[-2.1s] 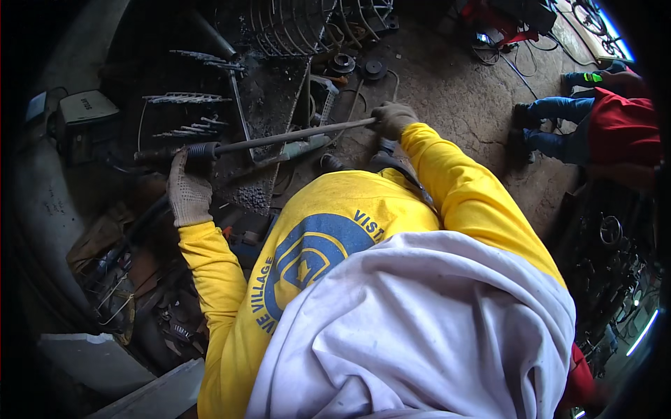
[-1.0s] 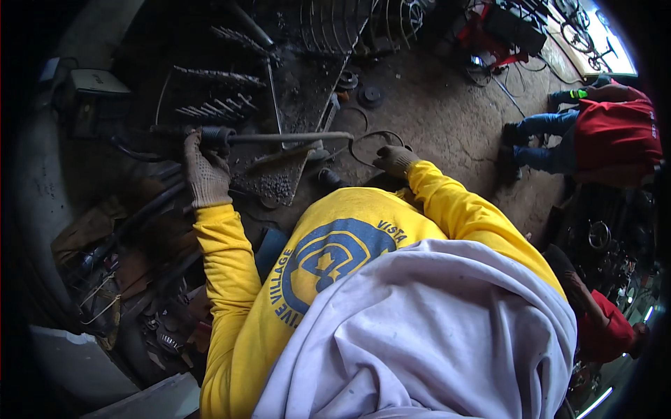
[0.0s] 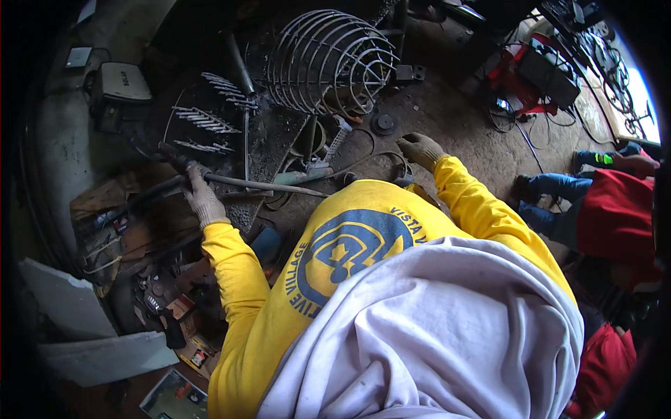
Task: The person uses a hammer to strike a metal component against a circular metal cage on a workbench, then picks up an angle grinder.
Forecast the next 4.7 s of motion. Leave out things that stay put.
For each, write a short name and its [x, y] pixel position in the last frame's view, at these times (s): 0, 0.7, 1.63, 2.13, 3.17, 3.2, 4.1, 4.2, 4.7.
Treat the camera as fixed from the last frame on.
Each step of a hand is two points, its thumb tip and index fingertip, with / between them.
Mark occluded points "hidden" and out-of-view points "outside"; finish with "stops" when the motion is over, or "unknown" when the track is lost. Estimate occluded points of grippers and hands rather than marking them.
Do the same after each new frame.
metal hammer: [237, 58] [237, 58] [224, 51] outside [405, 98] [402, 96] [407, 102] [410, 100] [431, 84]
round metal wire cage: [330, 63] [330, 63] [330, 63] [330, 63] [329, 75] [329, 75] [328, 80] stops
left hand: [194, 169]/[187, 171] [195, 178]/[193, 177] [235, 67]/[220, 70] [299, 35]/[271, 33] [280, 36]/[269, 37] [280, 36]/[269, 37] [274, 41]/[266, 41] [270, 40]/[265, 40] [266, 40]/[260, 41]
right hand: [399, 143]/[400, 144] [402, 141]/[406, 140] [445, 135]/[445, 136] [429, 73]/[420, 63] [404, 112]/[397, 88] [402, 111]/[396, 86] [407, 114]/[399, 89] [410, 114]/[403, 92] [434, 85]/[415, 85]

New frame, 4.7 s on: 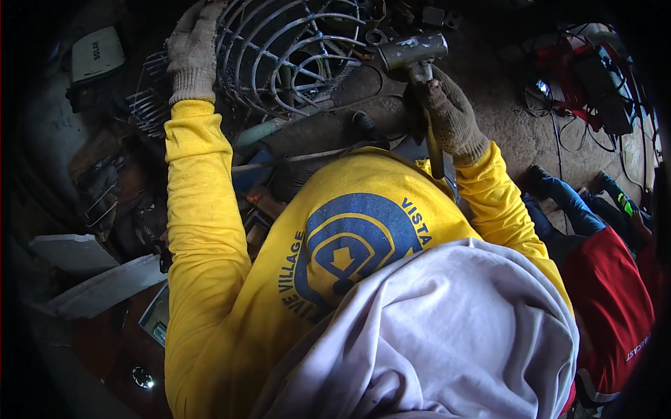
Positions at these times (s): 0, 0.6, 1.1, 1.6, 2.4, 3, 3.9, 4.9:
metal hammer: [423, 78] [410, 75] [433, 68] [412, 86] [416, 78] [432, 58] [412, 39] [444, 57]
round metal wire cage: [290, 50] [288, 51] [287, 52] [287, 51] [284, 52] [282, 49] [286, 44] [306, 38]
left hand: [208, 9]/[207, 4] [208, 7]/[208, 1] [206, 8]/[204, 4] [206, 7]/[203, 6] [206, 6]/[202, 5] [205, 5]/[202, 5] outside [223, 5]/outside
right hand: [426, 81]/[403, 68] [409, 78]/[393, 85] [435, 64]/[412, 74] [412, 86]/[394, 97] [420, 80]/[400, 90] [471, 21]/[469, 36] [448, 16]/[457, 26] [464, 22]/[433, 21]

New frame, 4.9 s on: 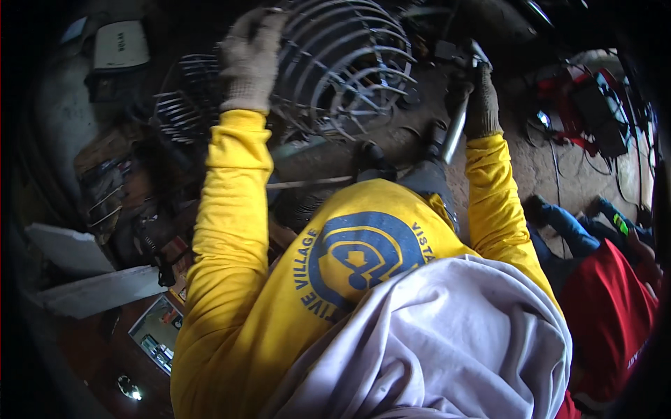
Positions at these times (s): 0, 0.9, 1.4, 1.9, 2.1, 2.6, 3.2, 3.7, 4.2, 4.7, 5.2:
metal hammer: [464, 94] [438, 110] [455, 104] [441, 112] [437, 119] [453, 127] [454, 115] [440, 115] [456, 111] [453, 117] [476, 129]
round metal wire cage: [341, 65] [324, 73] [325, 74] [324, 73] [323, 74] [327, 74] [329, 79] [327, 77] [329, 77] [339, 74] [338, 59]
left hand: [277, 18]/[273, 12] [255, 19]/[250, 17] [259, 15]/[250, 15] [259, 14]/[248, 15] [257, 15]/[251, 15] [262, 15]/[251, 15] [259, 13]/[247, 11] [256, 15]/[249, 14] [263, 15]/[249, 15] [267, 14]/[256, 14] [279, 16]/[272, 18]
right hand: [485, 62]/[458, 60] [443, 111]/[423, 112] [458, 103]/[433, 111] [445, 114]/[424, 118] [441, 128]/[426, 122] [455, 139]/[439, 128] [451, 125]/[439, 115] [438, 125]/[431, 115] [453, 120]/[442, 119] [452, 126]/[441, 120] [470, 137]/[463, 133]

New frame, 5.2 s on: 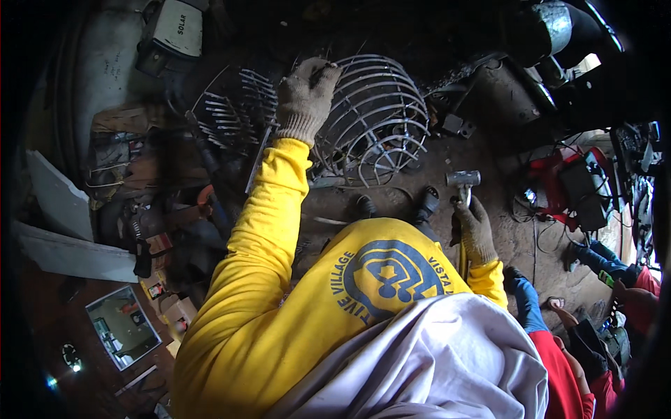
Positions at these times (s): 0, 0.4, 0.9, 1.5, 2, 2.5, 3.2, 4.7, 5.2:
metal hammer: [464, 197] [469, 194] [482, 196] [486, 196] [475, 181] [476, 185] [477, 177] [389, 41] [394, 43]
round metal wire cage: [369, 118] [367, 119] [363, 117] [363, 117] [374, 114] [377, 113] [349, 120] stops
left hand: [337, 69]/[329, 67] [321, 64]/[321, 62] [328, 61]/[327, 55] [337, 47]/[332, 43] [354, 66]/[340, 59] [362, 63]/[342, 58] [344, 104]/[328, 88] [266, 157]/[260, 153] [269, 154]/[261, 152]
right hand: [459, 202]/[454, 199] [463, 201]/[460, 200] [474, 204]/[473, 206] [477, 205]/[477, 206] [465, 192]/[467, 192] [468, 197]/[468, 192] [467, 189]/[468, 186] [403, 40]/[395, 33] [390, 50]/[393, 41]

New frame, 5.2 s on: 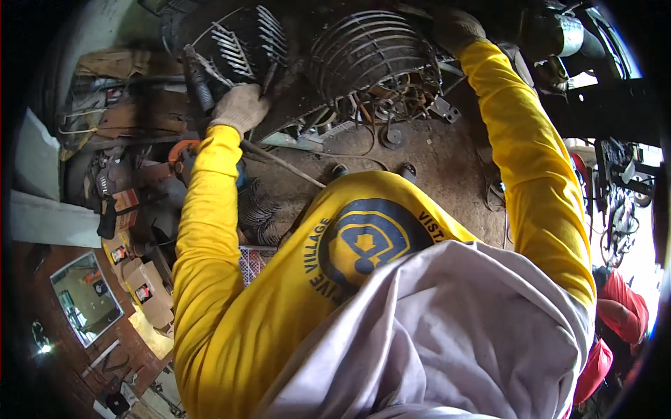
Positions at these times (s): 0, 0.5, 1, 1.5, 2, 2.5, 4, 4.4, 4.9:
metal hammer: [417, 13] [437, 74] [449, 146] [443, 139] [445, 143] [474, 141] [458, 150] [470, 148] [453, 154]
round metal wire cage: [372, 54] [372, 54] [396, 77] [389, 78] [386, 81] stops
left hand: [266, 97]/[255, 95] [258, 99]/[249, 96] [363, 21]/[353, 6] [365, 20]/[349, 7] [367, 17]/[346, 5] [370, 17]/[350, 7] [368, 16]/[346, 2] [362, 15]/[346, 1] [362, 9]/[349, 1]
right hand: [413, 17]/[415, 11] [447, 28]/[456, 18] [459, 171]/[442, 166] [451, 161]/[441, 150] [449, 161]/[440, 154] [472, 161]/[457, 158] [462, 168]/[441, 168] [469, 165]/[448, 162] [455, 172]/[442, 178]

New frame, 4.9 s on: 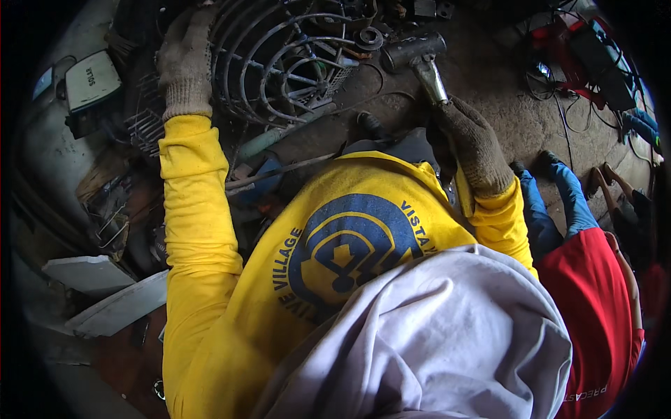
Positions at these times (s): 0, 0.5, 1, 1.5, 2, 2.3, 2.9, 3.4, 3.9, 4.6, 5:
metal hammer: [430, 81] [415, 90] [412, 87] [409, 81] [432, 76] [436, 79] [442, 73] [434, 41] [464, 16] [484, 21] [430, 53]
right hand: [442, 107]/[430, 120] [427, 114]/[408, 117] [419, 115]/[401, 116] [426, 103]/[403, 105] [443, 102]/[417, 111] [442, 103]/[421, 110] [447, 99]/[429, 98] [440, 71]/[426, 70] [474, 49]/[443, 46] [485, 41]/[456, 42] [440, 75]/[419, 86]

